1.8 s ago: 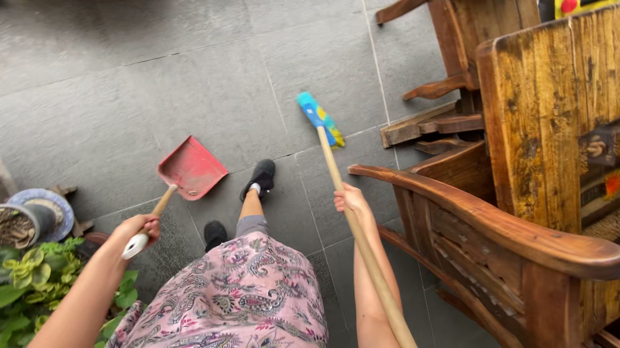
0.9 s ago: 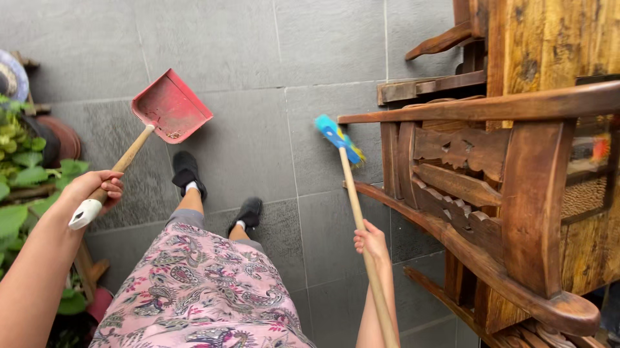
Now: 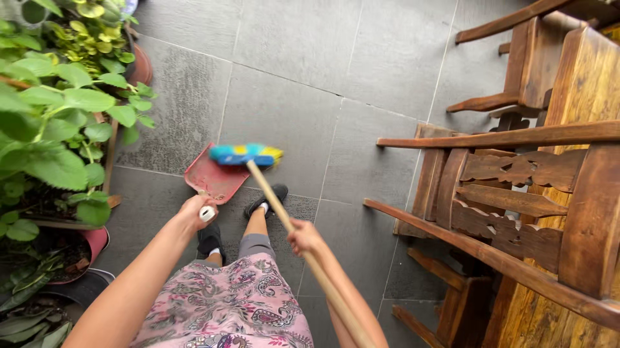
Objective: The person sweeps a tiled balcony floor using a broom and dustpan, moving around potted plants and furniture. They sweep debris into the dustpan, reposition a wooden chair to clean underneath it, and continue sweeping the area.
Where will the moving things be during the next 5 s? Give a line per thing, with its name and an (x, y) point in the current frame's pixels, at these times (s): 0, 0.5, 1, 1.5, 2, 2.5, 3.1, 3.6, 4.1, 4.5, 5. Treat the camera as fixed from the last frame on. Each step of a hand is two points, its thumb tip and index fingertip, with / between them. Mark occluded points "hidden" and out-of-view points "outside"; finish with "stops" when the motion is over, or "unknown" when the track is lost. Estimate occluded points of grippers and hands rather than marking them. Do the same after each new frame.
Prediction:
broom with blue head and wooden handle: (286, 220) (315, 144) (246, 82) (270, 150) (235, 127) (227, 153) (223, 229) (217, 238) (215, 258) (219, 264) (178, 314)
red long-handled dustpan: (207, 189) (185, 199) (180, 230) (166, 251) (159, 261) (145, 282) (137, 304) (153, 313) (158, 338) outside outside
left hand: (209, 197)/(208, 200) (186, 254)/(187, 260) (193, 312)/(197, 302) (179, 294)/(180, 302) (176, 317)/(180, 321) (158, 346)/outside outside outside outside outside outside
right hand: (293, 239)/(289, 219) (319, 160)/(314, 143) (238, 83)/(233, 77) (278, 159)/(271, 144) (235, 136)/(230, 123) (226, 162)/(220, 149) (223, 238)/(216, 220) (220, 250)/(210, 235) (221, 266)/(211, 252) (218, 271)/(212, 259) (176, 323)/(169, 311)

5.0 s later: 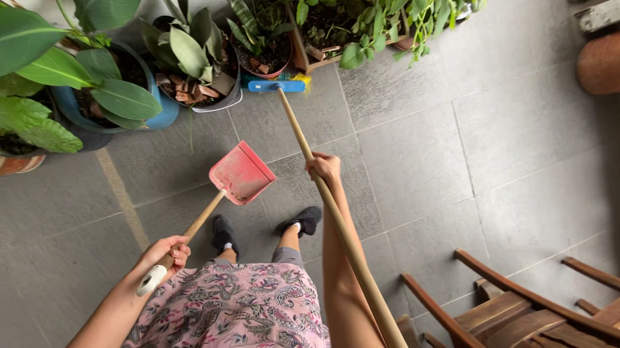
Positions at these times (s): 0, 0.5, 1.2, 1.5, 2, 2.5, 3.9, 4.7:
broom with blue head and wooden handle: (313, 164) (306, 192) (408, 217) (374, 222) (209, 251) (311, 341) (141, 315) outside
red long-handled dustpan: (224, 191) (198, 186) (184, 166) (182, 164) (175, 168) (176, 173) (135, 210) (249, 268)
left hand: (185, 238)/(183, 243) (156, 234)/(156, 239) (137, 183)/(132, 188) (158, 178)/(154, 182) (169, 172)/(165, 173) (119, 194)/(115, 196) (124, 216)/(117, 217) (194, 299)/(198, 290)
right hand: (309, 167)/(308, 156) (304, 198)/(304, 189) (400, 222)/(402, 215) (364, 227)/(364, 227) (204, 268)/(213, 248) outside/(316, 330) (128, 337)/(148, 311) outside

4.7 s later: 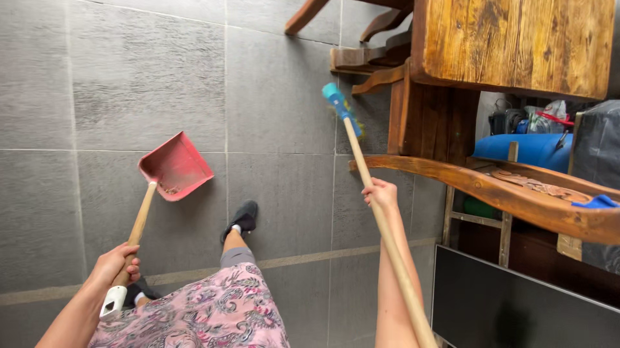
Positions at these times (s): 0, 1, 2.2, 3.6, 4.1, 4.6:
broom with blue head and wooden handle: (369, 188) (299, 220) (365, 95) (316, 136) hidden hidden
red long-handled dustpan: (154, 184) (207, 153) (239, 127) (241, 118) stops
carved wooden chair: (354, 10) (354, 10) (354, 10) (354, 10) outside outside
left hand: (135, 247)/(135, 241) (196, 171)/(193, 177) (231, 161)/(226, 161) outside outside outside
right hand: (364, 193)/(365, 182) (314, 261)/(315, 237) (364, 90)/(362, 83) (320, 161)/(320, 151) unknown

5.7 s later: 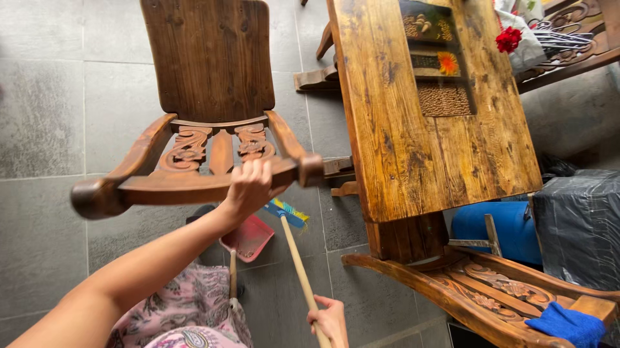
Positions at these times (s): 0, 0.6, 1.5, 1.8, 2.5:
broom with blue head and wooden handle: (303, 278) (301, 268) (311, 262) (313, 261) (312, 216)
carved wooden chair: (218, 121) (215, 59) (218, 81) (213, 74) hidden
left hand: (288, 183)/(263, 172) (226, 74)/(196, 66) (216, 101)/(170, 88) (217, 82)/(173, 75) unknown
right hand: (311, 317)/(313, 296) (301, 308)/(308, 286) (314, 289)/(315, 266) (314, 280)/(315, 257) (307, 219)/(311, 208)

